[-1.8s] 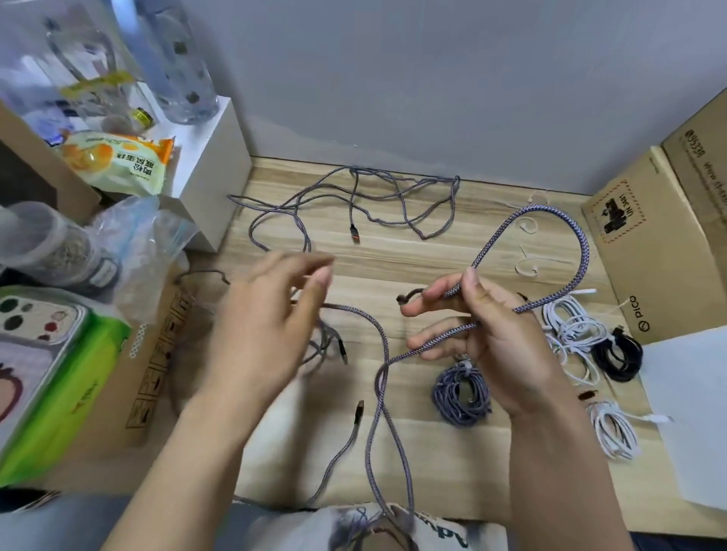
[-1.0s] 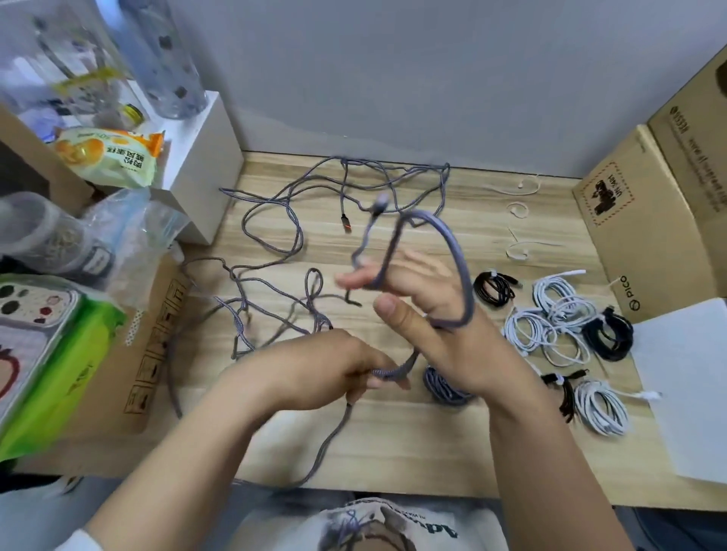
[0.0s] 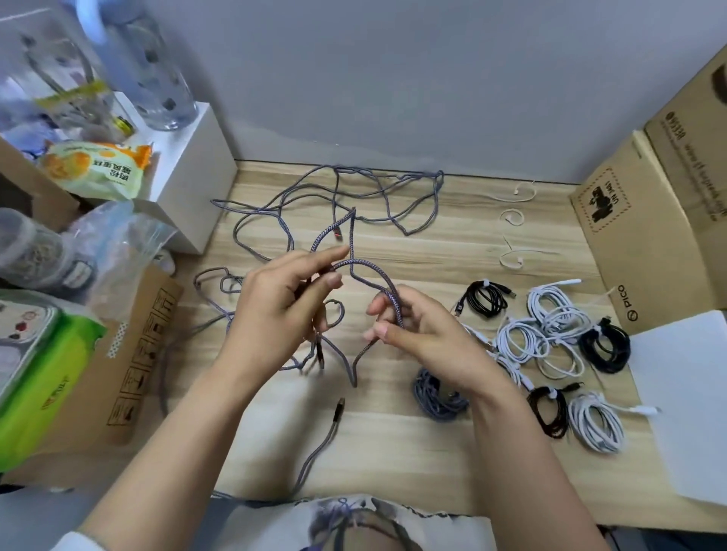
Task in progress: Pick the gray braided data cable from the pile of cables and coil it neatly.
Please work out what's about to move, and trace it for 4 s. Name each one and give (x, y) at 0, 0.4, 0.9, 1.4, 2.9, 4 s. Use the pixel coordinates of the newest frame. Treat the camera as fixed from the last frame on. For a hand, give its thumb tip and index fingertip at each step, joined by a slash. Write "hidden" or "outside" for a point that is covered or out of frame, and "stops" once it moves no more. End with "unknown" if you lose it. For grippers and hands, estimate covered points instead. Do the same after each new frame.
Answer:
gray braided data cable: (354, 264) (356, 279) (340, 337) (288, 363) (292, 360) (293, 367)
left hand: (334, 273)/(352, 243) (304, 289)/(312, 256) (339, 330)/(317, 344) (313, 233)/(333, 276) (345, 320)/(360, 290) (326, 250)/(319, 210)
right hand: (367, 330)/(369, 314) (387, 324)/(392, 351) (421, 253)/(381, 271) (388, 235)/(352, 236) (302, 339)/(333, 362) (294, 332)/(299, 369)

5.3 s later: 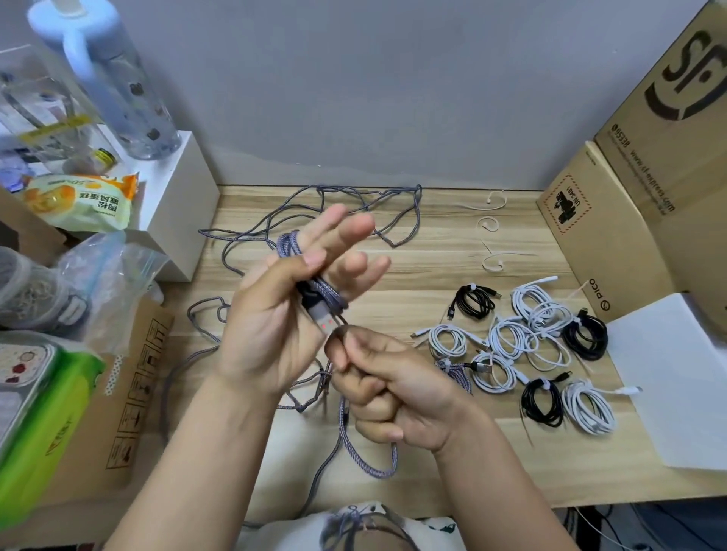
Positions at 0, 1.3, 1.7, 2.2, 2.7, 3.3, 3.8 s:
gray braided data cable: (326, 295) (345, 296) (323, 310) (374, 326) (349, 285) (327, 288) (309, 298)
left hand: (339, 266)/(362, 222) (333, 252)/(359, 266) (341, 253)/(344, 235) (365, 279)/(389, 387) (332, 236)/(379, 227) (334, 236)/(353, 216) (331, 264)/(341, 253)
right hand: (338, 326)/(340, 354) (368, 275)/(366, 319) (337, 336)/(354, 380) (350, 344)/(371, 353) (377, 294)/(375, 327) (321, 355)/(339, 382) (354, 342)/(373, 377)

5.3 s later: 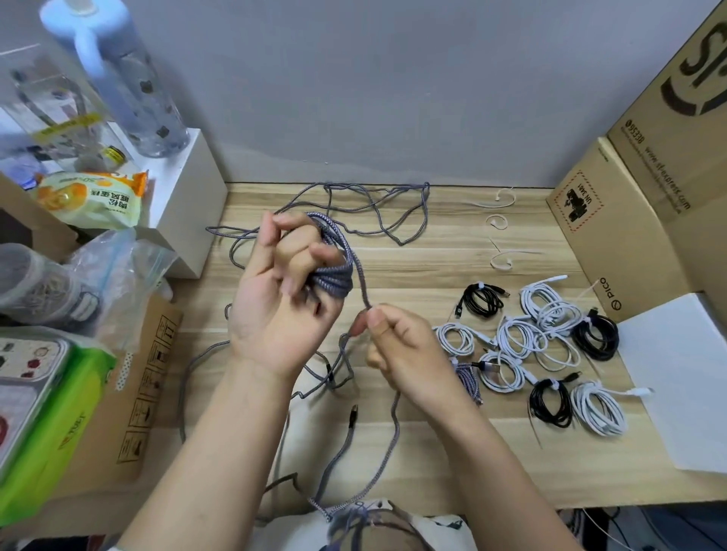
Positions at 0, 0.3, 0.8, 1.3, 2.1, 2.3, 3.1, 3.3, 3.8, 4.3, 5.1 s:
gray braided data cable: (334, 273) (308, 265) (322, 266) (353, 299) (264, 222) (256, 212) (328, 286) (345, 258) (340, 261) (348, 323) (330, 290)
left hand: (307, 216)/(316, 227) (283, 210)/(318, 207) (344, 272)/(368, 277) (376, 301)/(361, 339) (226, 191)/(254, 177) (280, 202)/(291, 190) (336, 290)/(356, 332) (318, 215)/(357, 230) (363, 268)/(382, 256) (395, 354)/(362, 360) (365, 345)/(366, 344)
right hand: (365, 308)/(355, 331) (336, 351)/(331, 383) (350, 344)/(401, 369) (362, 327)/(392, 315) (342, 361)/(321, 357) (331, 363)/(333, 376) (400, 299)/(375, 297) (351, 337)/(347, 358) (337, 380)/(346, 375) (358, 361)/(380, 325) (344, 331)/(346, 344)

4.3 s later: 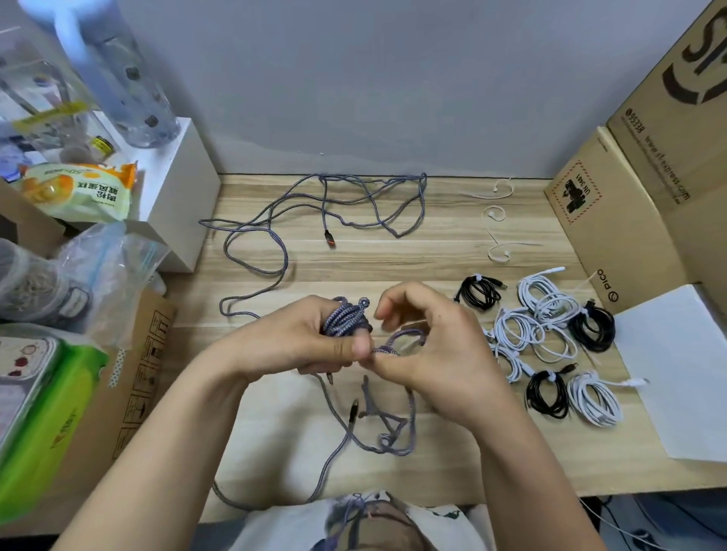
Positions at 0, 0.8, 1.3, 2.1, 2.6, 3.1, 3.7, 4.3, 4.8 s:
gray braided data cable: (345, 318) (326, 284) (304, 275) (267, 336) (260, 225) (324, 270) (353, 293) (290, 235) (350, 322)
left hand: (393, 350)/(359, 355) (363, 342)/(363, 340) (342, 284)/(326, 297) (281, 340)/(233, 354) (217, 187)/(247, 185) (349, 284)/(356, 279) (354, 294)/(351, 329) (330, 245)/(326, 226) (380, 345)/(357, 361)
right hand: (355, 357)/(377, 320) (341, 326)/(343, 340) (364, 289)/(383, 338) (514, 239)/(517, 286) (400, 317)/(442, 361) (359, 340)/(425, 371) (397, 279)/(389, 313) (359, 427)/(355, 415) (413, 351)/(391, 365)

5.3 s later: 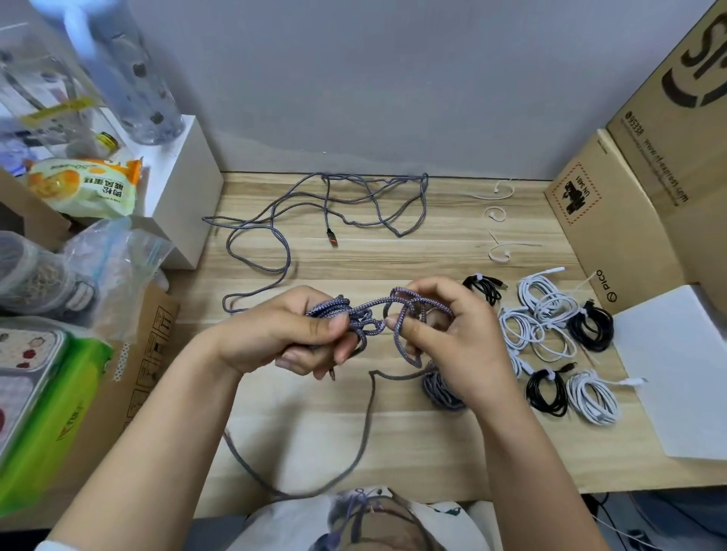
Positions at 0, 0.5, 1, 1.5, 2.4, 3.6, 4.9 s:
gray braided data cable: (346, 312) (313, 289) (327, 274) (330, 278) (315, 291) (339, 326) (304, 268)
left hand: (356, 311)/(343, 356) (344, 312)/(341, 331) (356, 291)/(362, 309) (369, 294)/(359, 299) (344, 290)/(345, 311) (361, 346)/(317, 338) (330, 272)/(334, 294)
right hand: (384, 325)/(401, 298) (420, 306)/(407, 301) (368, 325)/(345, 320) (393, 293)/(385, 308) (449, 264)/(443, 273) (389, 324)/(372, 334) (390, 343)/(379, 284)

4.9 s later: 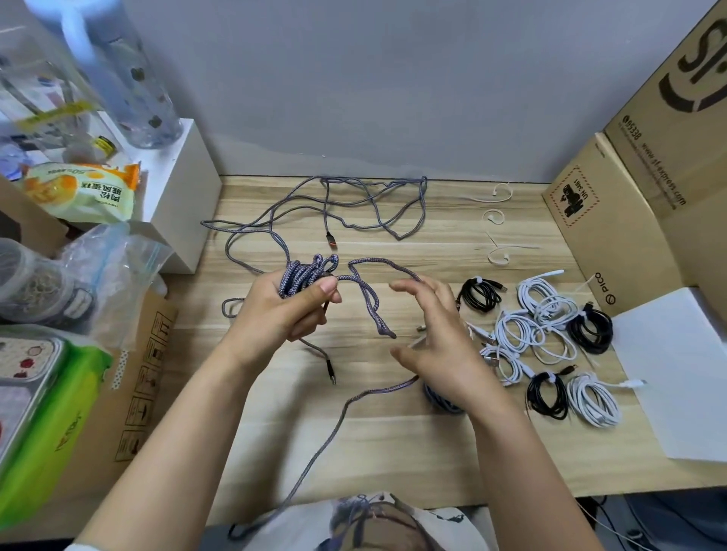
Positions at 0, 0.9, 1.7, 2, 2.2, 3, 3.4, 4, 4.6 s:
gray braided data cable: (307, 274) (320, 268) (307, 272) (298, 261) (276, 274) (334, 342) (295, 283) (281, 270) (319, 280)
left hand: (334, 278)/(337, 300) (352, 267)/(344, 290) (332, 272)/(332, 290) (319, 257)/(325, 271) (297, 268)/(299, 281) (358, 350)/(346, 361) (292, 241)/(288, 259) (304, 267)/(307, 288) (349, 296)/(337, 319)
right hand: (392, 348)/(381, 289) (404, 318)/(395, 312) (396, 301)/(385, 335) (372, 297)/(355, 315) (441, 301)/(394, 360) (473, 269)/(450, 263) (461, 285)/(460, 276) (433, 275)/(411, 292) (352, 300)/(348, 316)

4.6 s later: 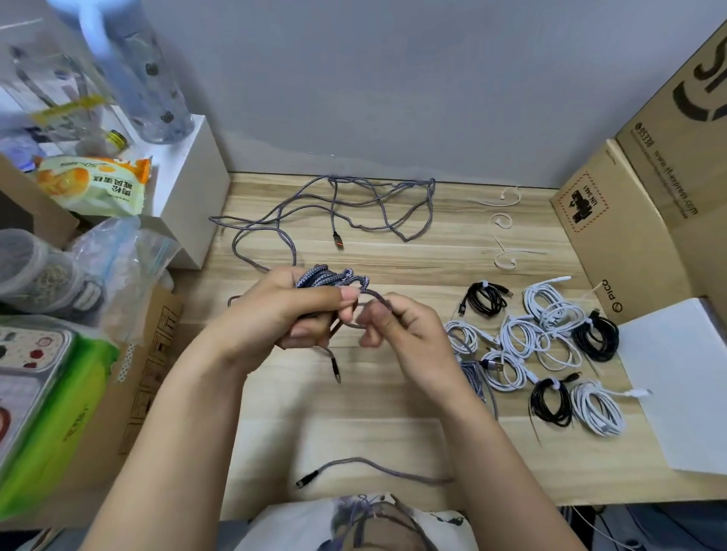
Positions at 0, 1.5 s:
gray braided data cable: (328, 279) (277, 237)
left hand: (359, 297)/(346, 319) (308, 218)/(305, 240)
right hand: (360, 300)/(356, 317) (366, 384)/(367, 353)

